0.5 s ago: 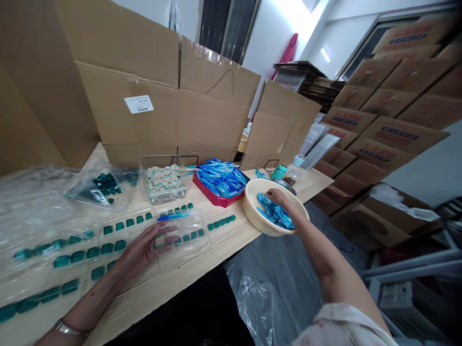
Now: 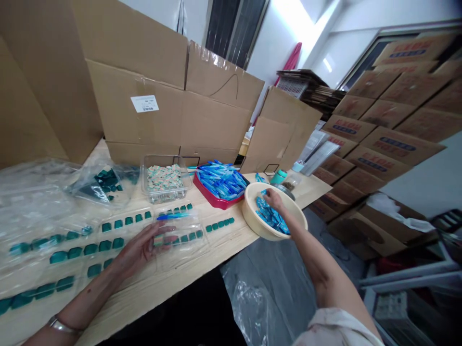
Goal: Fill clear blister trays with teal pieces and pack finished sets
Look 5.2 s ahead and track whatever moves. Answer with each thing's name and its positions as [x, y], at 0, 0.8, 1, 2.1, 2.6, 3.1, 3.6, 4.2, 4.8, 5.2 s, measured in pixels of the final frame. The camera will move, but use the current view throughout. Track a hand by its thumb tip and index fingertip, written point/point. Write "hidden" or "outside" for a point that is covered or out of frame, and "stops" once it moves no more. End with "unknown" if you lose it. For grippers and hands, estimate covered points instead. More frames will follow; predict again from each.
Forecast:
clear blister tray with blue stick: [180, 232] [172, 231] [170, 231] [90, 340] outside outside outside outside outside outside
small shiny blue packet: [265, 196] [178, 235] [175, 236] [103, 337] outside outside outside outside outside outside
clear blister insert with teal pieces: [185, 237] [185, 237] [185, 237] [185, 237] [185, 237] [185, 237] [185, 237] [128, 254] [21, 327] outside
left hand: [160, 229]/[166, 222] [157, 227]/[166, 222] [155, 227]/[163, 221] outside unknown
right hand: [266, 188]/[265, 188] [179, 232]/[175, 232] [179, 232]/[177, 232] [193, 255]/[185, 255] [58, 233]/[42, 241] [10, 334]/[3, 322] [73, 287]/[70, 273] [87, 283]/[88, 283] outside outside

